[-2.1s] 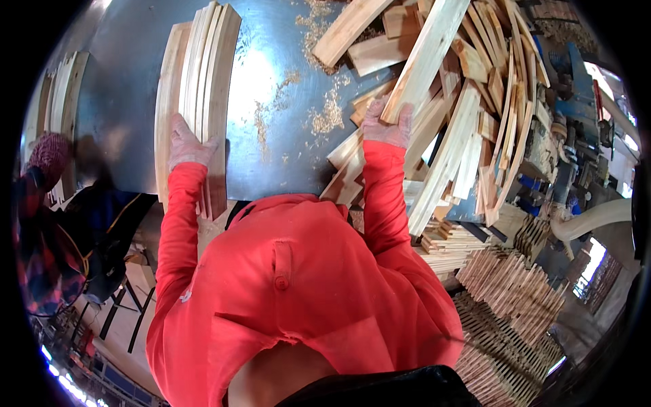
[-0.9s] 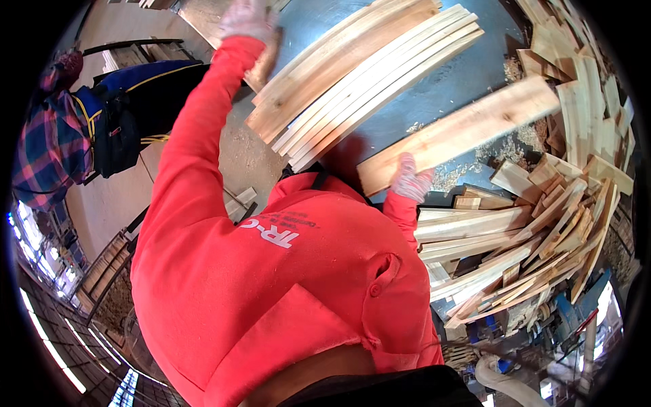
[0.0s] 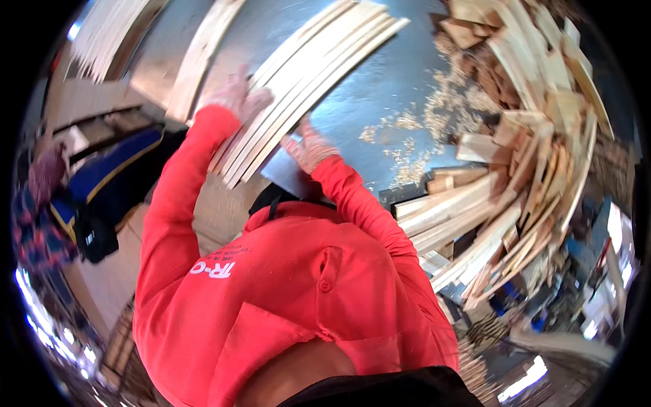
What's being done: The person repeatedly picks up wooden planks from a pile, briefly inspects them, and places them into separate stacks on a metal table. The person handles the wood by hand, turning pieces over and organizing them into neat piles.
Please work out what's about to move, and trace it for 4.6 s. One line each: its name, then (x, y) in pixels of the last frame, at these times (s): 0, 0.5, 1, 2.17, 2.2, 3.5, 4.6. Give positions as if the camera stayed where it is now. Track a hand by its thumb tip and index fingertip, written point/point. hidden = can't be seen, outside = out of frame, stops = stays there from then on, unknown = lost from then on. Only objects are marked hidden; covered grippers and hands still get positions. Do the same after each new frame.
bundle of pale planks: (300, 81) (287, 75) (287, 75) (287, 75) (287, 75) (287, 75) hidden
bundle of wooden planks: hidden (448, 207) (443, 214) (380, 166) (376, 161) (251, 93) (286, 68)
short tan plank: hidden hidden hidden hidden hidden (309, 98) (273, 14)
pinkish wooden plank: hidden hidden hidden (444, 193) (441, 190) (418, 135) (306, 93)
left hand: (264, 96)/(240, 64) (402, 185)/(403, 172) (414, 214)/(413, 212) (394, 117)/(386, 114) (390, 111)/(382, 107) (301, 118)/(320, 107) (281, 90)/(271, 80)
right hand: (283, 146)/(299, 117) (444, 202)/(469, 226) (425, 276)/(432, 264) (430, 179)/(468, 199) (430, 179)/(468, 199) (367, 199)/(377, 184) (298, 134)/(307, 135)

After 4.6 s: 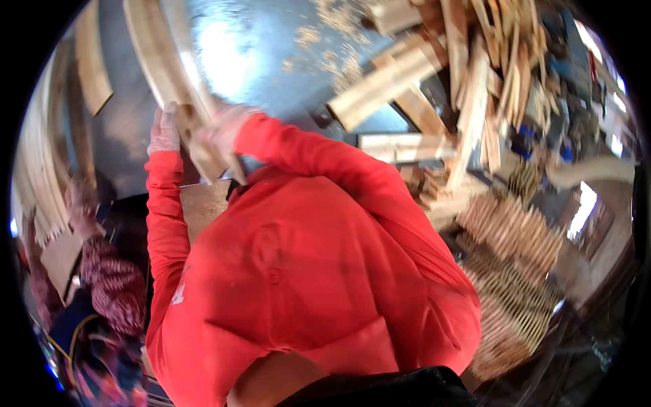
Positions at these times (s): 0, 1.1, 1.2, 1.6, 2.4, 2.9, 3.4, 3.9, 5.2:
bundle of wooden planks: (168, 81) (221, 99) (226, 102) (240, 113) (218, 101) (223, 87) (225, 81) (193, 67) (116, 116)
pale wooden plank: (387, 83) (314, 62) (299, 79) hidden hidden hidden hidden hidden hidden
pale wooden plank: (405, 149) (405, 149) (405, 149) (386, 164) (249, 110) hidden hidden hidden hidden
tan wooden plank: (417, 107) (417, 107) (417, 107) (417, 107) (417, 107) (317, 84) (240, 83) hidden hidden
pale wooden plank: hidden hidden hidden hidden hidden hidden (440, 10) (211, 57) hidden
left hand: (176, 103)/(165, 101) (231, 109)/(208, 102) (239, 98)/(209, 93) (235, 86)/(210, 77) (243, 115)/(194, 102) (245, 115)/(200, 96) (250, 118)/(193, 95) (222, 132)/(170, 113) (302, 60)/(283, 54)
right hand: (217, 126)/(228, 119) (309, 54)/(316, 43) (293, 56)/(300, 47) (394, 170)/(388, 124) (342, 114)/(366, 80) (287, 75)/(298, 49) (441, 63)/(464, 50) (260, 83)/(268, 69) (327, 85)/(327, 74)

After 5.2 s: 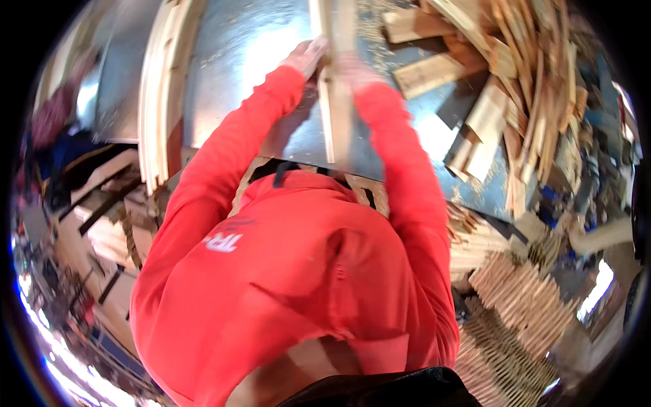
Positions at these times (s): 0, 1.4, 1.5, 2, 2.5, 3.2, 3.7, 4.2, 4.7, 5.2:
wide pale plank: (334, 81) (359, 69) (335, 75) (348, 119) (284, 67) (215, 61) (323, 93) hidden hidden hidden
long wooden plank: hidden (419, 147) (416, 122) (376, 119) (330, 86) (290, 90) hidden hidden hidden hidden
bunch of wide planks: hidden hidden hidden hidden hidden (355, 12) (273, 99) (192, 97) (226, 108) (203, 108)
tan wooden plank: hidden hidden hidden hidden hidden (454, 123) (415, 94) (395, 70) (219, 105) hidden
left hand: (321, 53)/(308, 50) (331, 36)/(328, 34) (302, 39)/(301, 37) (358, 109)/(336, 108) (306, 84)/(309, 83) (271, 69)/(267, 73) (227, 59)/(228, 66) (186, 44)/(167, 42) (210, 98)/(202, 84) (209, 112)/(177, 95)
right hand: (341, 78)/(345, 72) (423, 245)/(426, 208) (431, 232)/(438, 195) (421, 185)/(441, 161) (381, 145)/(390, 109) (366, 98)/(380, 48) (403, 75)/(434, 51) (375, 74)/(376, 48) (209, 61)/(227, 50) (212, 67)/(224, 43)

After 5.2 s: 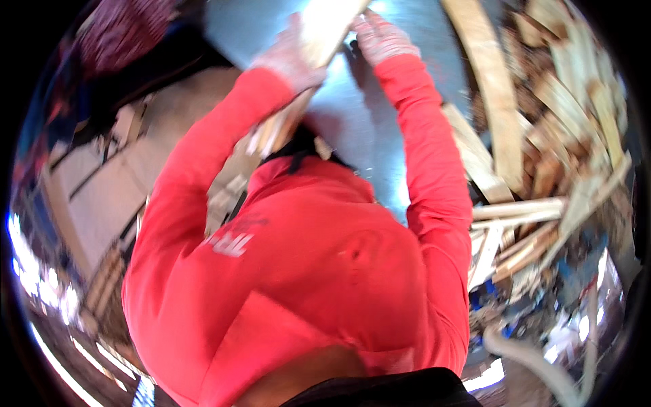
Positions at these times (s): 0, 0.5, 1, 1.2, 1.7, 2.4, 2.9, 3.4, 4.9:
bunch of wide planks: (315, 51) outside (276, 1) (276, 1) (276, 1) (276, 1) (276, 1) (276, 1) hidden
long honey-coloured plank: (493, 86) (499, 93) (484, 80) (409, 18) (362, 48) stops
bunch of pale knotty planks: (519, 212) (519, 212) (541, 206) (525, 205) (467, 157) (422, 92) (433, 103) (401, 81) (412, 103)
orange-brown plank: hidden hidden hidden hidden (492, 207) (488, 109) (443, 109) stops
pale knotty plank: hidden hidden hidden hidden (530, 228) (523, 221) (473, 138) (428, 99) hidden
tan wooden plank: hidden (421, 121) (421, 121) (421, 121) (421, 121) (421, 121) (421, 121) (449, 119) hidden
left hand: (326, 66)/(305, 16) (251, 30)/outside (406, 85)/(400, 61) (345, 46)/(330, 24) (452, 186)/(457, 171) (406, 131)/(408, 111) (404, 146)/(402, 112) (378, 119)/(374, 91) (396, 131)/(393, 112)
right hand: (362, 25)/(386, 13) (471, 118)/(515, 101) (504, 187)/(526, 215) (497, 198)/(514, 211) (505, 174)/(495, 142) (503, 201)/(514, 226) (431, 134)/(448, 119) (475, 183)/(508, 153) (468, 229)/(495, 220)

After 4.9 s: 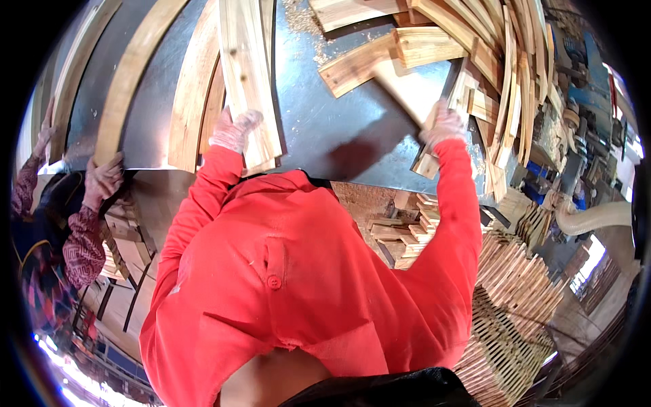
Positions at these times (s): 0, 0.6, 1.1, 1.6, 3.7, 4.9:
bunch of pale knotty planks: (247, 81) (199, 67) (153, 101) (95, 79) hidden hidden
pale wooden plank: (412, 97) (252, 70) hidden hidden hidden hidden
bunch of grained planks: hidden (441, 128) (441, 128) (457, 110) (208, 53) (204, 66)
left hand: (252, 114)/(244, 102) (218, 119)/(203, 105) (149, 133)/(146, 117) (122, 123)/(97, 116) (215, 73)/(227, 53) (182, 81)/(211, 73)
right hand: (425, 133)/(448, 101) (238, 23)/(236, 30) (270, 69)/(287, 55) (426, 128)/(463, 140) (275, 80)/(266, 92) (192, 85)/(209, 47)

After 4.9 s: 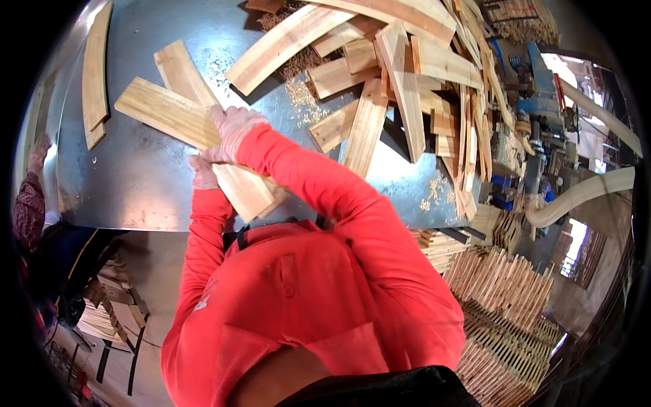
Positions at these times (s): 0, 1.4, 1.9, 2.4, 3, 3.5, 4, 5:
bunch of grained planks: (219, 137) (172, 160) (115, 142) (115, 161) (115, 161) (115, 161) hidden hidden
yellowish wooden plank: (178, 115) (159, 135) hidden hidden hidden hidden hidden hidden
tan grained plank: (364, 127) (350, 158) (369, 180) (234, 98) (227, 131) (158, 115) (206, 116) (202, 131)
reddish wooden plank: hidden hidden (349, 0) outside (233, 116) (163, 107) hidden hidden
pinkish wooden plank: (285, 43) (285, 43) (285, 43) (285, 43) (285, 43) (258, 42) (304, 31) hidden
left hand: (192, 150)/(215, 141) (170, 161)/(157, 157) (145, 178)/(110, 171) (266, 133)/(261, 129) (244, 126)/(239, 125) (174, 115)/(163, 115) (221, 128)/(195, 119) (208, 151)/(173, 134)
right hand: (214, 157)/(223, 119) (326, 156)/(369, 138) (376, 201)/(389, 187) (343, 3)/outside (282, 74)/(268, 61) (225, 16)/(246, 14) (284, 68)/(311, 31) (282, 128)/(296, 117)

